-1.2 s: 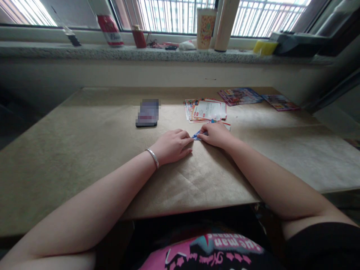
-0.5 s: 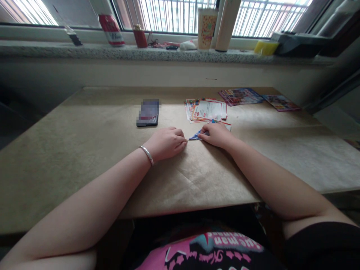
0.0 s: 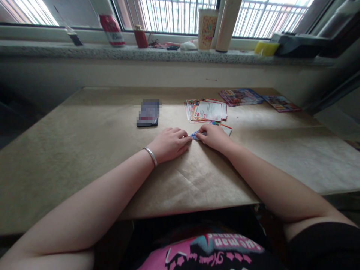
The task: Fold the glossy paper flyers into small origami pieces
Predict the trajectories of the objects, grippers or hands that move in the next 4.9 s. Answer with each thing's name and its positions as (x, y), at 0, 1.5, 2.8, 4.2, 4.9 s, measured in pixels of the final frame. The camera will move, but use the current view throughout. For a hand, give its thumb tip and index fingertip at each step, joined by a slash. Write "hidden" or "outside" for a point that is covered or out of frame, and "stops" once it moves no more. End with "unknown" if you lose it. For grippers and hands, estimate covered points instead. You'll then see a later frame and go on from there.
partly folded colorful glossy flyer: (199, 133) (201, 131) (195, 129) (196, 127) (198, 127)
left hand: (189, 148)/(192, 140) (186, 146)/(185, 138) (184, 143)/(186, 138) stops
right hand: (197, 134)/(199, 136) (207, 133)/(208, 135) (193, 138)/(189, 138) (202, 137)/(196, 136) (210, 134)/(206, 134)

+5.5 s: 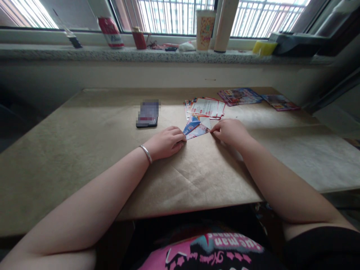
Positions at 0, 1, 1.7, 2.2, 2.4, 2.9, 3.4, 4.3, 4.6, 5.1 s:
partly folded colorful glossy flyer: (198, 127) (190, 124) (196, 126) (197, 127) (196, 127) (193, 125) (193, 125) (195, 127) stops
left hand: (183, 143)/(186, 143) (182, 145)/(188, 142) (179, 146)/(186, 143) (177, 145)/(183, 145) (175, 144)/(180, 147) (182, 145)/(185, 143) stops
right hand: (215, 131)/(211, 132) (198, 135)/(193, 133) (205, 134)/(202, 134) (207, 133)/(205, 134) (207, 133)/(205, 134) (196, 140)/(189, 139) (193, 141)/(188, 140) (209, 134)/(202, 136) (215, 130)/(209, 133) (218, 128)/(215, 131)

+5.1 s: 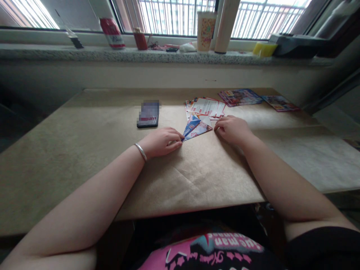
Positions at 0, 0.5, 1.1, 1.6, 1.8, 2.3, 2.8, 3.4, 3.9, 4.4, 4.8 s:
partly folded colorful glossy flyer: (197, 127) (194, 128) (189, 132) (190, 135) (190, 136) (189, 137) (190, 136) (190, 138) (189, 138) (190, 139) (192, 136)
left hand: (182, 144)/(182, 146) (179, 139)/(178, 147) (180, 142)/(185, 133) (184, 145)/(188, 133) (183, 143)/(188, 134) (183, 140)/(184, 125) (177, 129)/(178, 121) (183, 144)/(187, 138) (178, 139)/(182, 131) (181, 144)/(182, 134) (182, 146)/(188, 137)
right hand: (219, 128)/(215, 131) (207, 132)/(203, 125) (202, 133)/(196, 123) (200, 133)/(199, 134) (197, 142)/(196, 134) (196, 142)/(193, 131) (200, 134)/(195, 133) (198, 152)/(195, 129) (201, 153)/(197, 127) (203, 140)/(197, 132) (202, 147)/(196, 132)

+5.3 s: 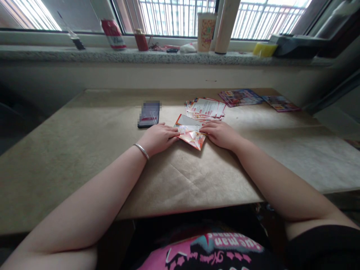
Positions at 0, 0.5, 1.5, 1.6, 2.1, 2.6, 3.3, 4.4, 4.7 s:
left hand: (178, 139)/(181, 135) (178, 138)/(182, 136) (174, 132)/(175, 130) (173, 131)/(174, 130) (177, 134)/(178, 135) (180, 137)/(182, 138) (180, 138)/(180, 135) (181, 137)/(182, 136) (182, 139)/(185, 139)
right hand: (207, 133)/(199, 133) (206, 133)/(200, 135) (207, 130)/(205, 128) (207, 130)/(205, 129) (210, 130)/(207, 132) (213, 132)/(204, 134) (201, 136)/(199, 135) (200, 139)/(198, 140) (200, 141)/(197, 141)

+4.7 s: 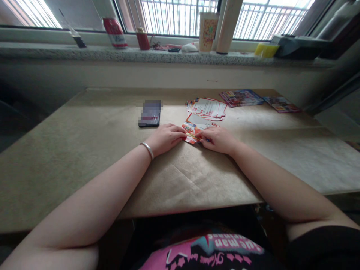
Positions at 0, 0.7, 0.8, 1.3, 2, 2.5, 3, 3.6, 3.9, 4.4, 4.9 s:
partly folded colorful glossy flyer: (195, 129) (199, 128) (199, 128) (203, 129) (200, 127) stops
left hand: (183, 138)/(186, 139) (183, 141)/(189, 138) (183, 141)/(189, 137) (184, 146)/(193, 135) (190, 150)/(196, 137) (188, 148)/(193, 138) (187, 146)/(190, 139) (190, 149)/(194, 139) (190, 148)/(193, 139) (190, 147)/(192, 139) (189, 144)/(189, 141)
right hand: (201, 141)/(198, 141) (205, 133)/(209, 136) (205, 132)/(209, 135) (209, 134)/(213, 136) (200, 134)/(203, 136) (201, 134)/(204, 136) (201, 134)/(204, 135) (198, 135)/(202, 134) (201, 134)/(205, 135) stops

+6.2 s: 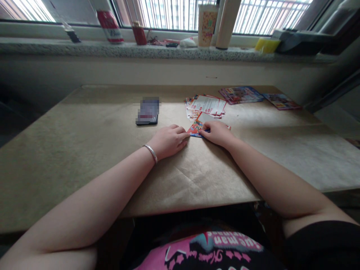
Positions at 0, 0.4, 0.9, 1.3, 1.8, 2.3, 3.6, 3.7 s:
right hand: (200, 131)/(203, 134) (200, 131)/(203, 134) (198, 132)/(202, 134) (201, 130)/(204, 133) (202, 130)/(206, 133) (203, 131)/(208, 132) (199, 136)/(193, 138) (200, 135)/(195, 137)

